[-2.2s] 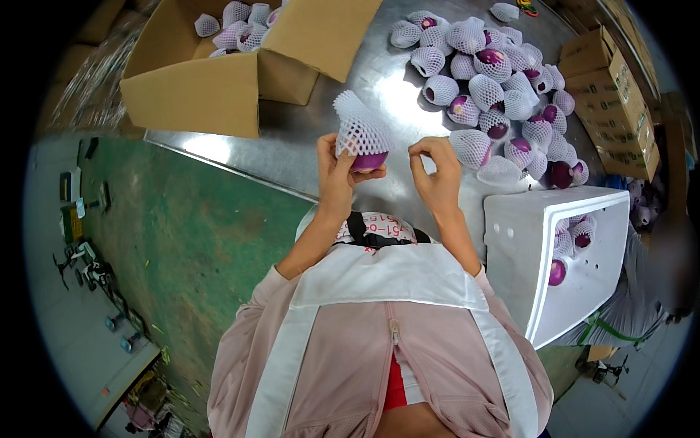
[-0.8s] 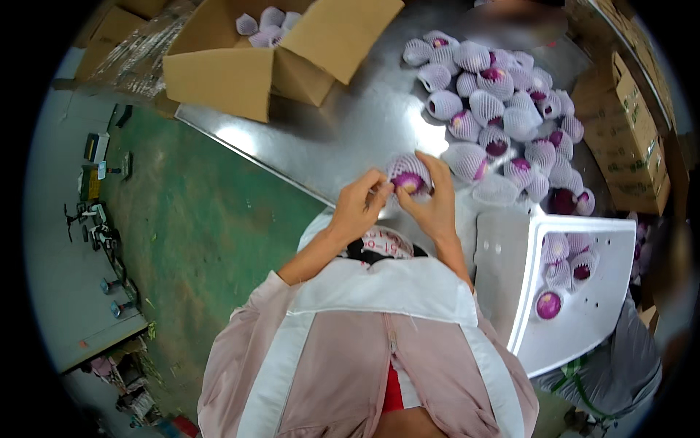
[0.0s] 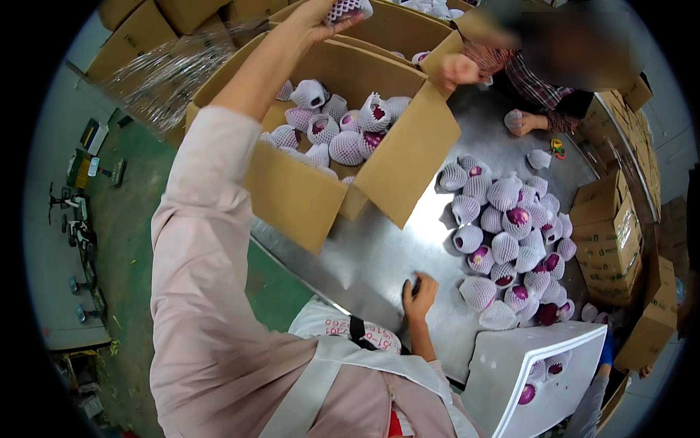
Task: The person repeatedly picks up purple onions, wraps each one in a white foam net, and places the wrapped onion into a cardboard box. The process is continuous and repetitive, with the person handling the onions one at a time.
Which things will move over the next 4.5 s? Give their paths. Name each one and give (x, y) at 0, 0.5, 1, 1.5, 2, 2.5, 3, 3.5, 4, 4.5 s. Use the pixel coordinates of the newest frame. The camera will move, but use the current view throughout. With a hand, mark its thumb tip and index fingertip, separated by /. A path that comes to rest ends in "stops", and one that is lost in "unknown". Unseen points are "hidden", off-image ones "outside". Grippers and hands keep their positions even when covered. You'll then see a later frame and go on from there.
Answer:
purple onion in white foam net: (373, 143) (373, 143) (371, 134) (319, 91) hidden hidden hidden hidden hidden hidden
large purple onion: (517, 220) (517, 220) (517, 220) (517, 220) (498, 248) (430, 284) (428, 289) (423, 291) (420, 305) (414, 298)
white foam net: (517, 227) (517, 227) (517, 227) (517, 227) (501, 231) (433, 266) (438, 273) (425, 286) (436, 291) (477, 284)
left hand: outside (391, 65)/(397, 70) (367, 158)/(381, 131) (317, 86)/(322, 64) (455, 280)/(455, 233) (435, 290)/(427, 254) (421, 282)/(419, 262) (413, 300)/(412, 262) (409, 289)/(426, 290) (410, 280)/(423, 280)
right hand: (411, 281)/(418, 273) (415, 291)/(416, 290) (414, 288)/(415, 286) (492, 241)/(512, 236) (476, 259)/(519, 240) (453, 286)/(457, 272) (462, 294)/(457, 287) (434, 310)/(452, 301) (455, 298)/(450, 295) (492, 284)/(494, 275)

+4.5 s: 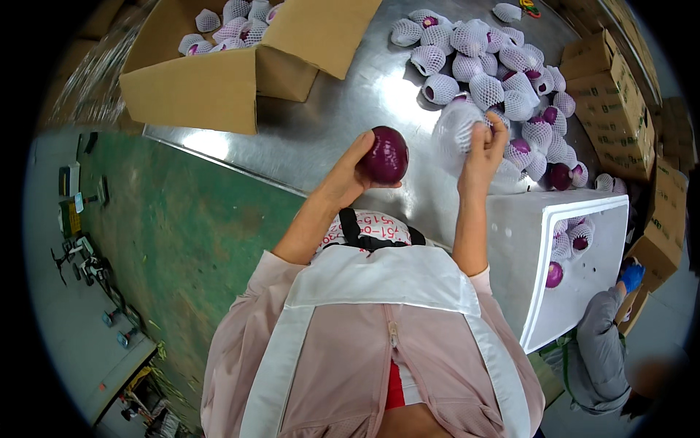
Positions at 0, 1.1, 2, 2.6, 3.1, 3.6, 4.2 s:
large purple onion: (383, 155) (399, 129) (399, 146) (402, 184) (401, 186) (399, 192) (395, 201)
white foam net: (459, 129) (437, 139) (442, 126) (419, 130) (425, 136) (428, 136) (428, 147)
left hand: (370, 134)/(391, 136) (370, 107)/(401, 112) (406, 178)/(400, 127) (384, 216)/(409, 145) (388, 213)/(408, 150) (385, 216)/(405, 151) (374, 223)/(411, 165)
right hand: (477, 123)/(477, 114) (416, 142)/(422, 111) (449, 130)/(453, 122) (436, 126)/(431, 115) (435, 126)/(440, 116) (441, 128)/(446, 116) (434, 129)/(438, 120)

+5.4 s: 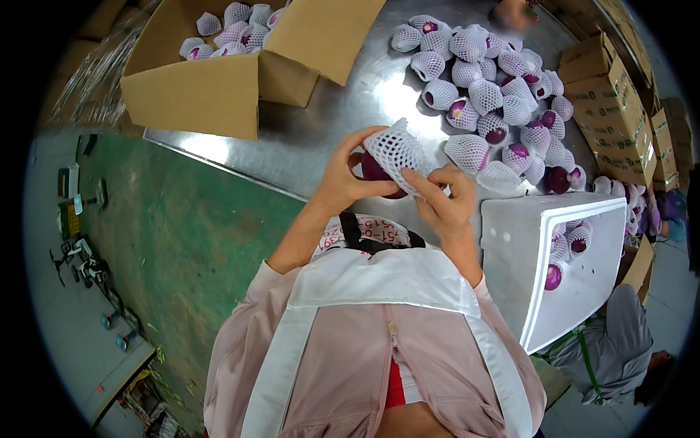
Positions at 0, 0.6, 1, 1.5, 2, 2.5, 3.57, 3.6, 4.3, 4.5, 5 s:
large purple onion: (387, 169) (372, 153) (381, 145) (383, 153) (376, 151) (374, 143) (384, 176) (383, 176) (409, 151) (412, 150) (383, 153)
white foam net: (397, 153) (379, 140) (383, 126) (391, 138) (381, 125) (380, 121) (388, 152) (388, 151) (407, 132) (407, 131) (382, 135)
left hand: (395, 189)/(385, 131) (373, 162)/(354, 122) (355, 139)/(367, 121) (353, 134)/(379, 130) (397, 184)/(356, 113) (398, 169)/(358, 117) (397, 191)/(383, 145) (397, 190)/(382, 145) (378, 161)/(367, 162) (380, 169)/(373, 174) (389, 168)/(382, 115)
right hand: (420, 185)/(408, 170) (409, 174)/(414, 163) (420, 152)/(429, 139) (401, 183)/(412, 183) (401, 156)/(407, 136) (398, 157)/(409, 142) (407, 151)/(408, 141) (406, 151)/(407, 142) (402, 171)/(435, 118) (405, 168)/(435, 118) (390, 171)/(421, 108)

